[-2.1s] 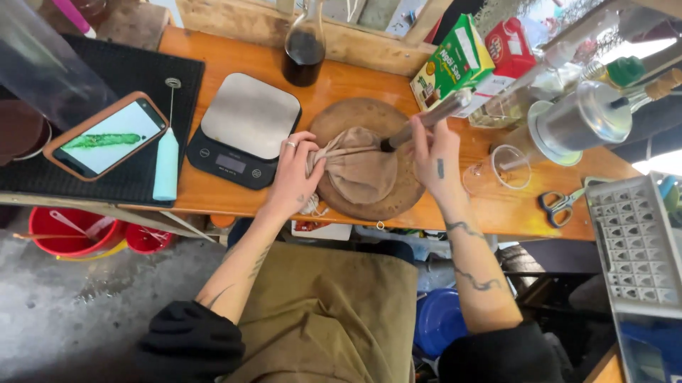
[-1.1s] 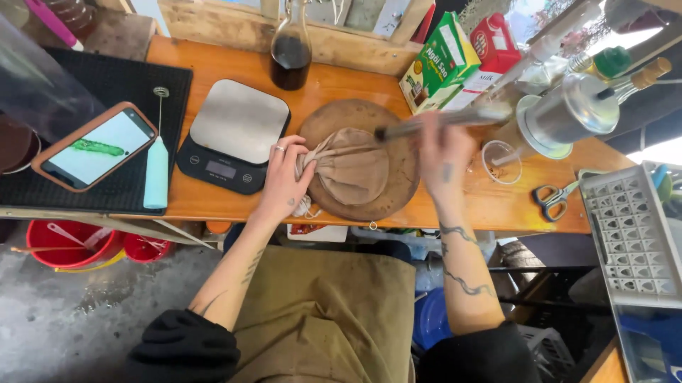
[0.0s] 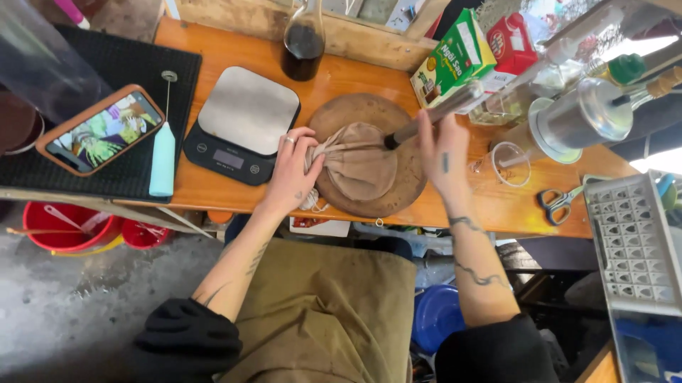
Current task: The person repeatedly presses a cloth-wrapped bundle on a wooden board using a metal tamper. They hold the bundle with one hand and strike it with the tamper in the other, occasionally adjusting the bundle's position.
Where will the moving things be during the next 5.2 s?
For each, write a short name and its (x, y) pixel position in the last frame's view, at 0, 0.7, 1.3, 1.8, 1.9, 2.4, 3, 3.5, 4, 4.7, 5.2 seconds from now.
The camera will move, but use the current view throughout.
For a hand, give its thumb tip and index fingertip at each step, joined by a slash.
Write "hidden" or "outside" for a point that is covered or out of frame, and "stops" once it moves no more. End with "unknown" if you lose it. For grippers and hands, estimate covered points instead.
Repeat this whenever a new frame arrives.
metal tamper with black tip: (434, 116) (436, 118) (416, 110) (418, 118) (442, 114) (451, 118) (435, 131) (425, 138) (410, 136) (460, 126) (441, 126)
right hand: (427, 110)/(428, 120) (439, 107)/(435, 115) (407, 110)/(406, 111) (413, 114)/(419, 126) (424, 110)/(429, 127) (462, 94)/(463, 97) (433, 117)/(439, 119) (438, 124)/(433, 126) (437, 120)/(437, 117) (447, 119)/(447, 119) (439, 113)/(440, 120)

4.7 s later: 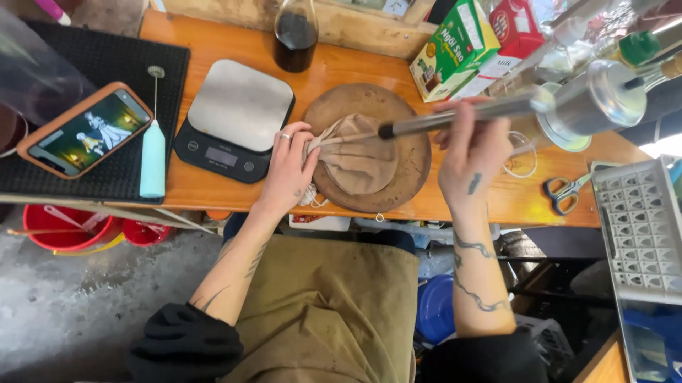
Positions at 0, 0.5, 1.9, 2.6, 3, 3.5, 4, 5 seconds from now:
metal tamper with black tip: (464, 116) (443, 116) (474, 112) (413, 98) (433, 91) (454, 90) (401, 117) (423, 138)
right hand: (450, 109)/(450, 110) (441, 103)/(443, 110) (462, 103)/(458, 104) (414, 87)/(411, 90) (411, 85)/(407, 85) (480, 70)/(476, 67) (400, 111)/(402, 108) (406, 129)/(407, 125)

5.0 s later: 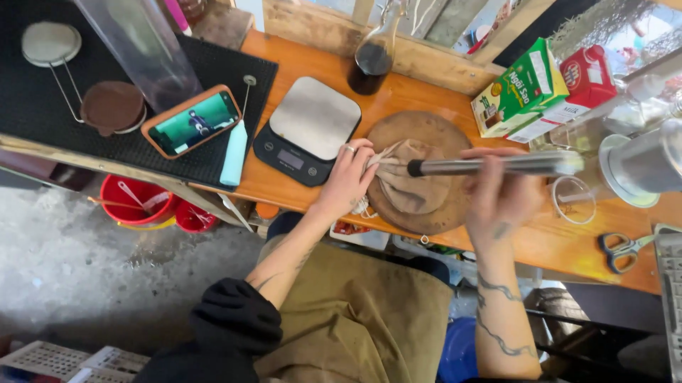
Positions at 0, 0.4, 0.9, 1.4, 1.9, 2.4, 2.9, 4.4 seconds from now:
metal tamper with black tip: (492, 166) (466, 163) (491, 173) (523, 175) (559, 172) (524, 180) (509, 177) (539, 157)
right hand: (477, 155)/(477, 152) (471, 156)/(472, 156) (508, 163)/(504, 164) (525, 165)/(520, 162) (538, 164)/(531, 171) (520, 166)/(519, 173) (505, 174)/(510, 174) (516, 151)/(514, 154)

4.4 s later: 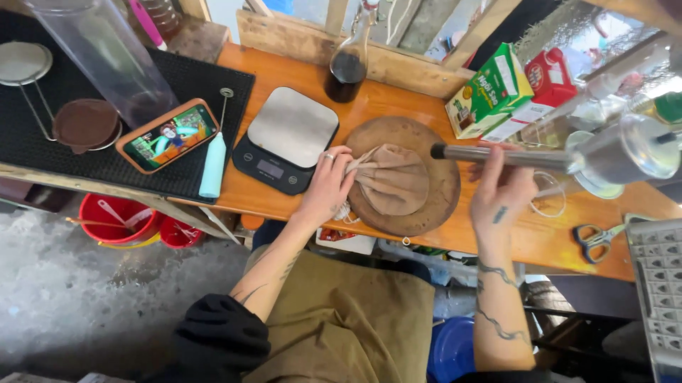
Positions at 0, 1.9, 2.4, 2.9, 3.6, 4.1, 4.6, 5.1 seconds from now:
metal tamper with black tip: (505, 156) (476, 178) hidden hidden (477, 164) (507, 163) (491, 162) (517, 161)
brown cloth-wrapped bundle: (391, 180) (375, 178) hidden hidden (391, 174) stops
right hand: (483, 151)/(482, 155) (465, 185)/(467, 182) unknown

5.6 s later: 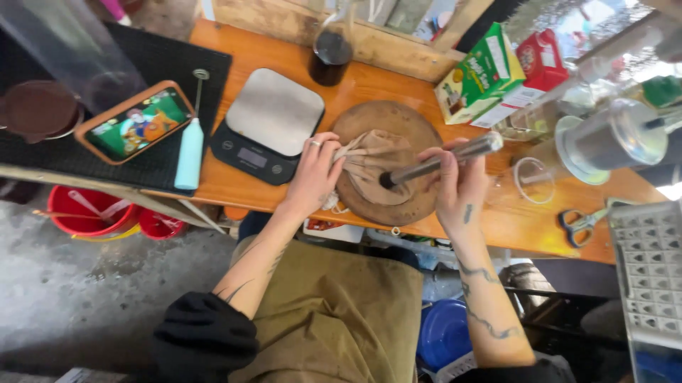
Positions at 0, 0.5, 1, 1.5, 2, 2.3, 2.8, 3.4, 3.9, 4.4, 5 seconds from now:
metal tamper with black tip: (440, 162) (477, 153) (456, 154) (418, 150) (406, 160) (404, 161) (393, 156) (388, 149) (416, 155) (468, 149) (487, 176)
right hand: (478, 149)/(470, 146) (471, 143)/(468, 140) (455, 145)/(453, 143) (423, 142)/(424, 142) (407, 152)/(416, 146) (399, 158)/(401, 152) (401, 146)/(403, 143) (379, 144)/(385, 140) (411, 149)/(410, 145) (438, 151)/(434, 152) (462, 167)/(460, 164)

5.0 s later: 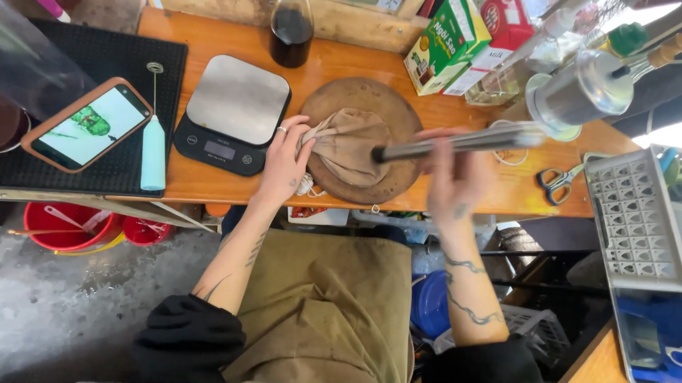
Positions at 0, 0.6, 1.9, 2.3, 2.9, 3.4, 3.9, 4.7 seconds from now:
metal tamper with black tip: (456, 145) (429, 156) (472, 130) (435, 138) (454, 125) (438, 140) (437, 142) (432, 117)
right hand: (430, 138)/(429, 135) (442, 152)/(438, 147) (440, 129)/(438, 128) (423, 131)/(425, 134) (444, 122)/(442, 125) (426, 138)/(426, 139) (442, 132)/(434, 133) (431, 108)/(429, 113)

